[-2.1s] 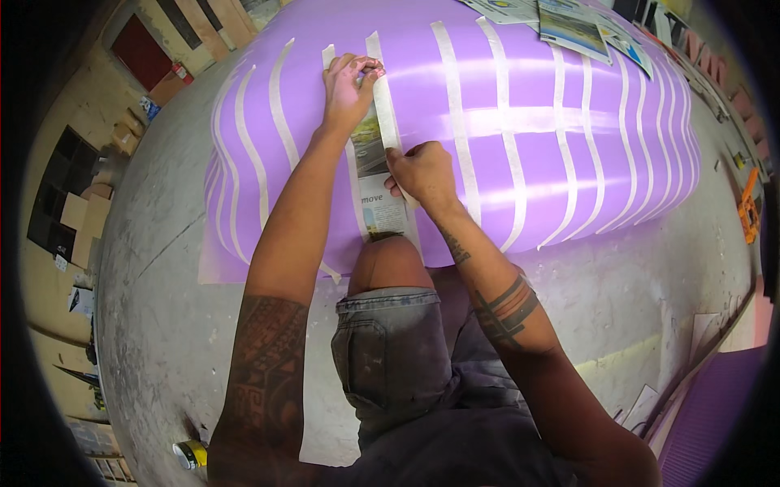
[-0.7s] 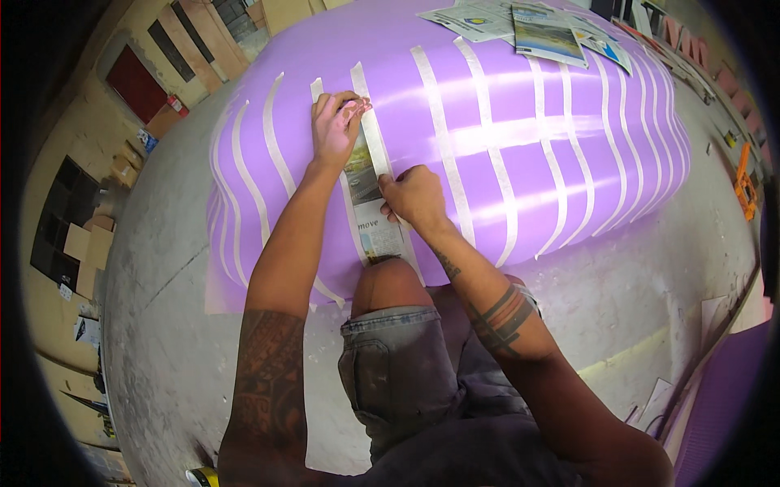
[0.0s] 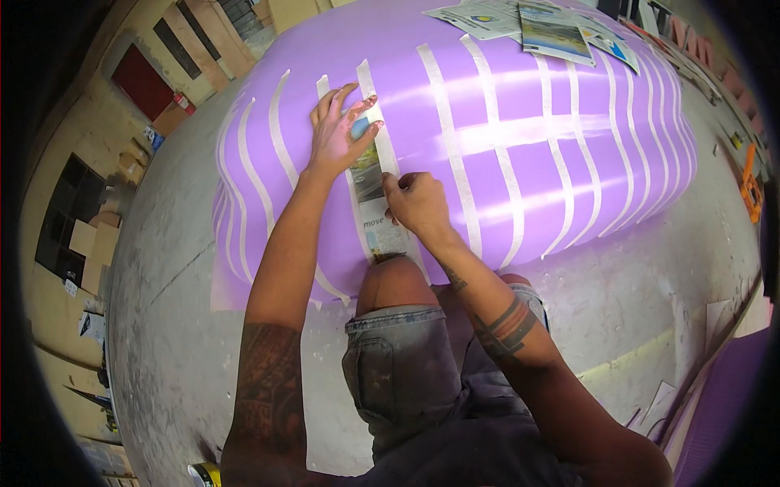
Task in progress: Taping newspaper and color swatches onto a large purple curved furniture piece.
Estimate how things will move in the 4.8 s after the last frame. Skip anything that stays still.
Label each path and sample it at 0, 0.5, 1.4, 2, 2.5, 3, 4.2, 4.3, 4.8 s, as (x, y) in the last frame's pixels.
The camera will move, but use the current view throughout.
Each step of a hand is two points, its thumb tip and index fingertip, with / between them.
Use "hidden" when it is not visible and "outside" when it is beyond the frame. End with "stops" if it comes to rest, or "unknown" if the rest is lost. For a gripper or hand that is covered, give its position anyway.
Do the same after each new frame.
roll of masking tape: (399, 198) (399, 197) (394, 190) (402, 195) (407, 202) (411, 253) (407, 244) (411, 244) (415, 236)
left hand: (379, 127)/(372, 103) (379, 128)/(372, 104) (383, 137)/(374, 104) (387, 143)/(374, 101) (390, 143)/(375, 97) (390, 140)/(377, 100) (393, 146)/(379, 116) (396, 150)/(381, 117) (396, 153)/(381, 116)
right hand: (388, 177)/(394, 205) (388, 199)/(394, 213) (381, 176)/(381, 198) (401, 207)/(400, 212) (404, 182)/(405, 203) (402, 226)/(413, 253) (408, 228)/(410, 260) (413, 227)/(415, 259) (414, 212)/(405, 248)

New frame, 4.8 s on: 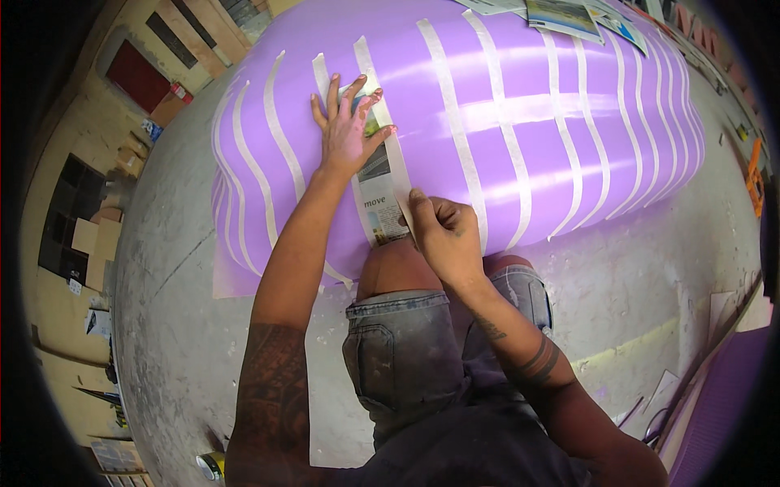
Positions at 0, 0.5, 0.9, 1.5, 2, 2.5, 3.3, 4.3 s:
roll of masking tape: (418, 217) (411, 236) (413, 228) (414, 249) (414, 257) (415, 260) (417, 258) (417, 253)
left hand: (398, 130)/(381, 93) (399, 135)/(380, 94) (398, 135)/(379, 91) (398, 137)/(379, 92) (397, 143)/(380, 91) (400, 147)/(378, 91) (395, 183)/(382, 134) (391, 190)/(396, 153)
right hand: (416, 191)/(407, 229) (409, 224)/(413, 247) (410, 236)/(414, 257) (410, 234)/(409, 251) (411, 243)/(412, 258) stops

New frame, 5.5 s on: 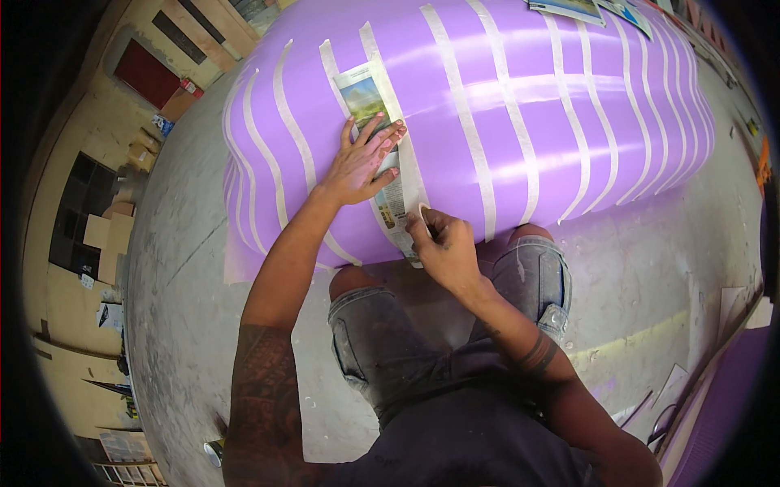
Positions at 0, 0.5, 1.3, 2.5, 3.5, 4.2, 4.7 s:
roll of masking tape: (424, 224) (425, 228) (428, 234) (430, 232) (439, 269) (441, 268) (450, 271)
left hand: (396, 170)/(398, 133) (397, 160)/(405, 130) (400, 162)/(408, 133) (415, 183)/(398, 138) (424, 204)/(406, 127) (423, 231)/(415, 161) (415, 228)/(418, 160)
right hand: (415, 219)/(421, 236) (416, 219)/(416, 234) (421, 225)/(422, 241) (423, 228)/(423, 237) (432, 262)/(436, 280) (433, 263)/(442, 277) (439, 269)/(446, 282)

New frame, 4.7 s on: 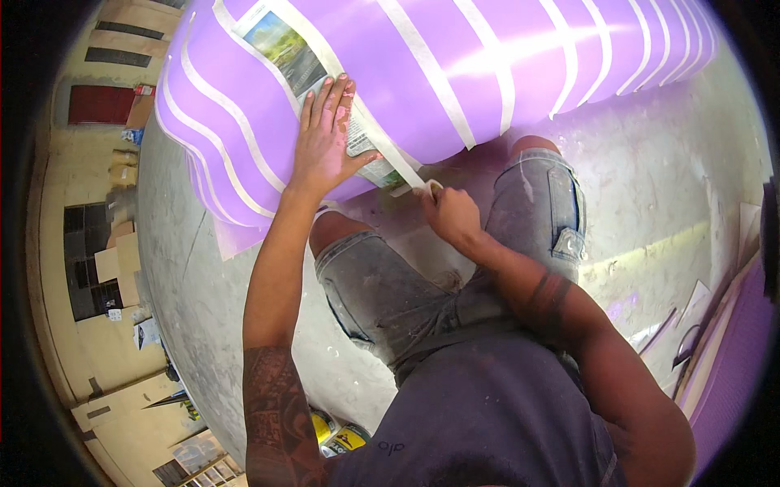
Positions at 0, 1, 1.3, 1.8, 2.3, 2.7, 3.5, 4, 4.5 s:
roll of masking tape: (433, 191) (415, 170) (431, 174) (432, 175) (428, 174) (425, 174) (428, 175) (429, 176) (421, 182)
left hand: (378, 154)/(354, 79) (407, 154)/(359, 92) (407, 153)/(357, 91) unknown
right hand: (418, 192)/(432, 204) (406, 165)/(419, 173) (413, 181)/(418, 193) (425, 173)/(433, 181) (419, 169)/(426, 168) (417, 169)/(425, 170) stops

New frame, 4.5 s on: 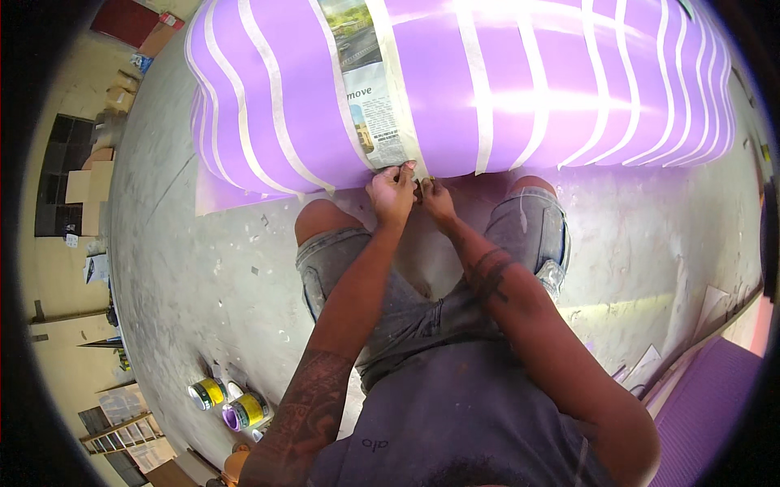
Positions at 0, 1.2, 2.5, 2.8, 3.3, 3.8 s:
roll of masking tape: (423, 190) (451, 203) (424, 204) (431, 205) (434, 204) (438, 203)
left hand: (411, 164)/(410, 178) (445, 171)/(430, 174) (421, 215)/(410, 199) (421, 222)/(417, 213) stops
right hand: (425, 177)/(424, 182) (445, 189)/(444, 194) (418, 232)/(417, 214) (422, 232)/(427, 220) (424, 229)/(427, 223) (431, 225)/(432, 223)

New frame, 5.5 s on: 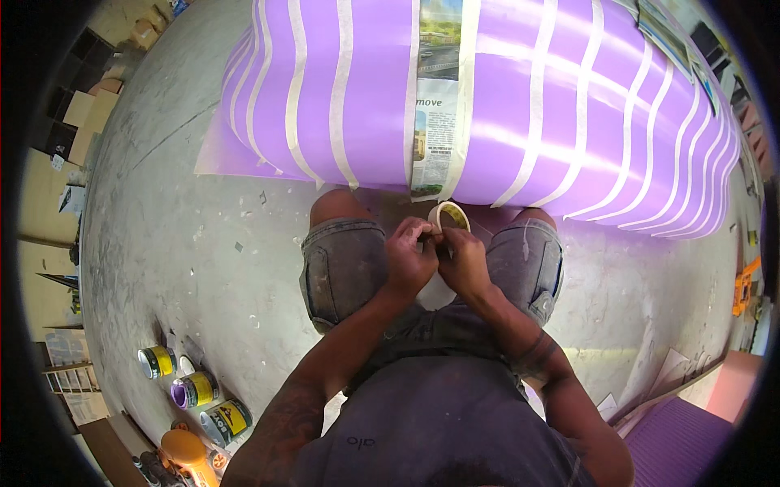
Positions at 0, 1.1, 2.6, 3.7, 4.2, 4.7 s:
roll of masking tape: (448, 222) (441, 232) (440, 215) (416, 233) (417, 228) (417, 223)
left hand: (431, 237)/(434, 228) (428, 242)/(430, 226) (460, 233)/(453, 226) (433, 237)/(438, 255) (434, 229)/(440, 251) (430, 221)/(440, 247)
right hand: (439, 243)/(440, 237) (434, 242)/(441, 240) (487, 163)/(479, 161) outside outside outside

